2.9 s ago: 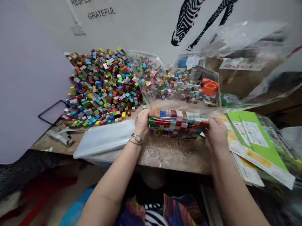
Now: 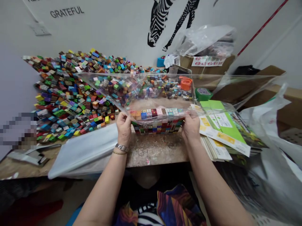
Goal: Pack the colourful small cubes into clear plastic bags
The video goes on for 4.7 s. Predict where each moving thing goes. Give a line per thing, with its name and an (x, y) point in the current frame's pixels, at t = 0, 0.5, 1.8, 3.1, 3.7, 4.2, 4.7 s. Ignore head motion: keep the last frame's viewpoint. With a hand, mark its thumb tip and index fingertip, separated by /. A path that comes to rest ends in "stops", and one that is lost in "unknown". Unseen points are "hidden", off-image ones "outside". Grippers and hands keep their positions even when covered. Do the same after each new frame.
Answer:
clear plastic bag: (161, 94) (160, 93) (160, 92) (160, 98) (159, 94) (160, 98) (159, 88)
left hand: (133, 114)/(129, 117) (137, 124)/(133, 110) (137, 118)/(134, 111) (138, 116)/(134, 110) (138, 116)/(135, 110) (138, 117)/(134, 109) (140, 118)/(137, 110)
right hand: (183, 112)/(185, 112) (183, 112)/(185, 113) (186, 118)/(184, 114) (188, 119)/(183, 116) (178, 118)/(184, 102) (178, 115)/(179, 106) (184, 113)/(179, 113)

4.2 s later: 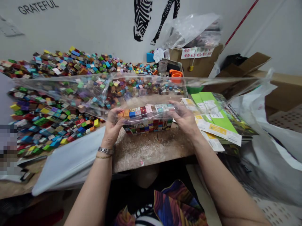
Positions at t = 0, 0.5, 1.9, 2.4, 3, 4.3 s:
clear plastic bag: (147, 95) (145, 85) (146, 87) (147, 97) (145, 101) (145, 112)
left hand: (125, 118)/(121, 110) (129, 118)/(124, 111) (129, 115)/(124, 109) (120, 124)/(114, 118) (168, 128)/(175, 122) (104, 109)/(105, 106)
right hand: (168, 112)/(168, 102) (173, 110)/(169, 109) (177, 111)/(172, 110) (176, 111)/(171, 109) (177, 110)/(173, 113) (176, 110)/(175, 113)

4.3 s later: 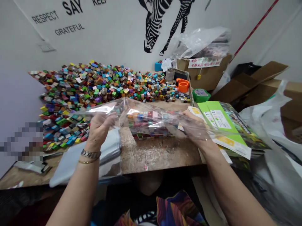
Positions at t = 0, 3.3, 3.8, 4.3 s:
clear plastic bag: (151, 118) (158, 121) (159, 122) (157, 121)
left hand: (117, 114)/(117, 112) (127, 126)/(126, 126) (128, 121)/(128, 122) (129, 124)/(126, 124)

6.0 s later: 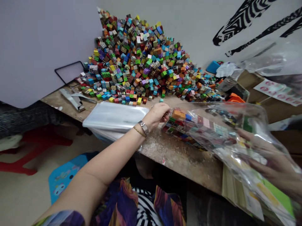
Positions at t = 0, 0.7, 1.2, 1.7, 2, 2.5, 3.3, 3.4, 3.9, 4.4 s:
clear plastic bag: (224, 132) (226, 116) (227, 104) (235, 90) (238, 87) (234, 84) (236, 86) (237, 86) (232, 89) (224, 98)
left hand: (170, 110)/(170, 111) (172, 112)/(176, 99) (178, 110)/(181, 108) (180, 108)/(181, 108) (182, 108)/(183, 108) (181, 107)/(181, 106) (181, 108)/(181, 106) (181, 107)/(181, 106) (183, 109)/(182, 106) (186, 116)/(184, 101)

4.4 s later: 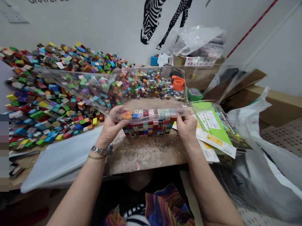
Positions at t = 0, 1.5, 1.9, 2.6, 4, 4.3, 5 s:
clear plastic bag: (149, 91) (152, 118) (153, 120) (153, 124) (152, 125) (152, 126) (138, 158)
left hand: (130, 120)/(124, 108) (133, 120)/(130, 113) (134, 119)/(131, 113) (131, 119)/(128, 113) (133, 121)/(130, 114) unknown
right hand: (177, 113)/(174, 113) (176, 117)/(173, 113) (177, 116)/(173, 116) (177, 119)/(174, 119) (175, 108)/(178, 108) (175, 102)/(181, 105) (167, 96)/(169, 102)

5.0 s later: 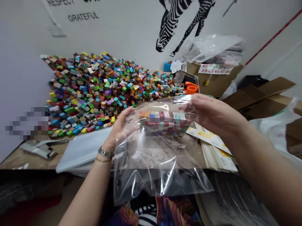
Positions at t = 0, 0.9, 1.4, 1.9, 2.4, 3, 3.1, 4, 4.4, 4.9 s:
clear plastic bag: (160, 151) (181, 170) stops
left hand: (138, 127)/(133, 108) (146, 125)/(148, 112) (149, 127)/(150, 111) (154, 129)/(154, 112) (157, 127)/(158, 114) (157, 123)/(159, 114) (152, 115)/(157, 110) (145, 114)/(148, 112) (138, 112)/(139, 105) (167, 128)/(166, 108)
right hand: (189, 99)/(190, 105) (199, 129)/(201, 126) (185, 128)/(189, 113) (182, 125)/(182, 114) (181, 124)/(182, 115) (181, 124)/(182, 115) (180, 124)/(182, 114) (180, 124)/(185, 110) (184, 125)/(189, 113) (180, 128)/(185, 111)

